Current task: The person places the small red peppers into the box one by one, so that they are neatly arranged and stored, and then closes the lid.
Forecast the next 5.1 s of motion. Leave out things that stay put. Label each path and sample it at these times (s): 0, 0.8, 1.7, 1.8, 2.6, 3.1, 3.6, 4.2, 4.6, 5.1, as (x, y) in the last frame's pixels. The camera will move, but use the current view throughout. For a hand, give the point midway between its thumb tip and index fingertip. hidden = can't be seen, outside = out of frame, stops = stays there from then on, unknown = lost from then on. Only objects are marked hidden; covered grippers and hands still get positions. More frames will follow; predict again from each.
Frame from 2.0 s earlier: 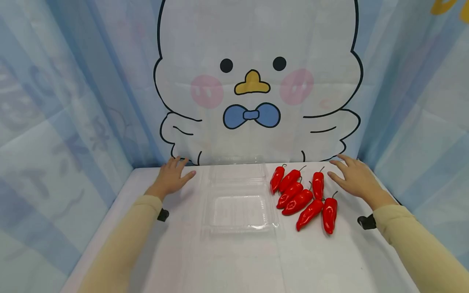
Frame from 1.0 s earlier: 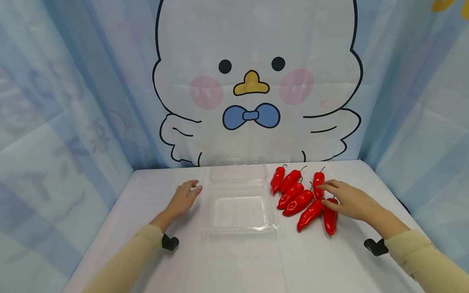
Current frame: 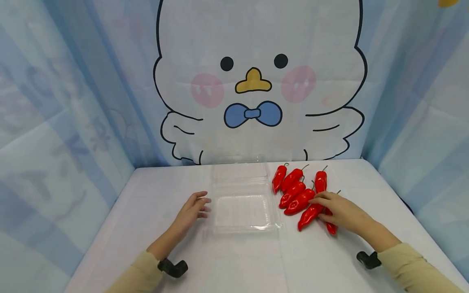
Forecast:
small red pepper: (309, 216) (305, 217) (304, 209) (304, 209) (291, 197) (280, 199) (270, 202) (253, 207) (247, 211) (242, 221)
left hand: (208, 195) (208, 203) stops
right hand: (315, 210) (311, 215) (310, 209) (309, 207) (297, 197) (286, 195) (276, 199) (260, 202) (253, 207) (247, 214)

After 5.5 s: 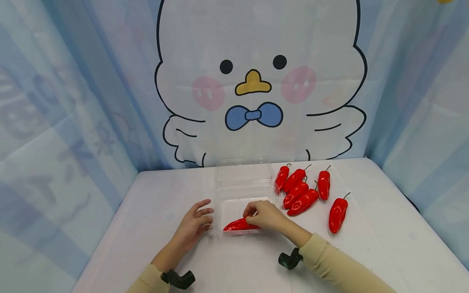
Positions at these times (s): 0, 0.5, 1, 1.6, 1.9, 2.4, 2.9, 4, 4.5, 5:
right hand: (247, 218) (241, 220) (242, 218) (245, 214) (251, 208) (269, 201) (297, 202) (336, 211) (337, 214) (335, 216)

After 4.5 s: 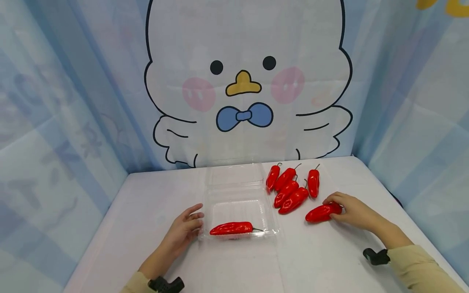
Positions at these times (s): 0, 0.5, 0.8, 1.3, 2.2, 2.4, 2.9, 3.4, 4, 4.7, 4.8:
small red pepper: (324, 212) (320, 214) (318, 212) (314, 209) (299, 203) (295, 201) (284, 203) (271, 206) (256, 210) (241, 215) (239, 216)
right hand: (327, 211) (325, 213) (323, 211) (318, 207) (304, 201) (301, 200) (290, 200) (275, 202) (261, 207) (246, 214) (245, 215)

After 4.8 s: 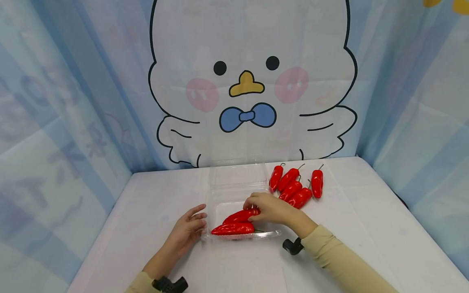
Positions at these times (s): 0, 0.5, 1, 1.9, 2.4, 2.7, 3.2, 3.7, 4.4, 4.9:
small red pepper: (242, 216) (233, 218) stops
right hand: (248, 215) (241, 215) (237, 215) (237, 213) (241, 210) (246, 206) (258, 202) (284, 200) (303, 201) (301, 200)

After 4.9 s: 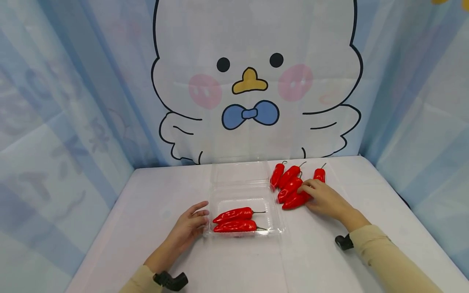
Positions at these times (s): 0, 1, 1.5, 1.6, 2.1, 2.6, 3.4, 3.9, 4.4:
small red pepper: (297, 200) (300, 197) (300, 197) (300, 196) (299, 187) (290, 183) (271, 189) (263, 194) (256, 200)
right hand: (303, 199) (303, 197) (304, 195) (304, 194) (304, 184) (294, 180) (274, 184) (266, 189) (259, 194)

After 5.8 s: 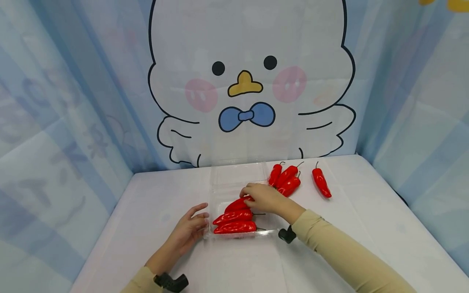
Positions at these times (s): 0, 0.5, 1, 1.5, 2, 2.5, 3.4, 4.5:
right hand: (244, 200) (242, 202) (240, 202) (244, 200) (251, 195) (265, 190) (306, 181) (323, 183)

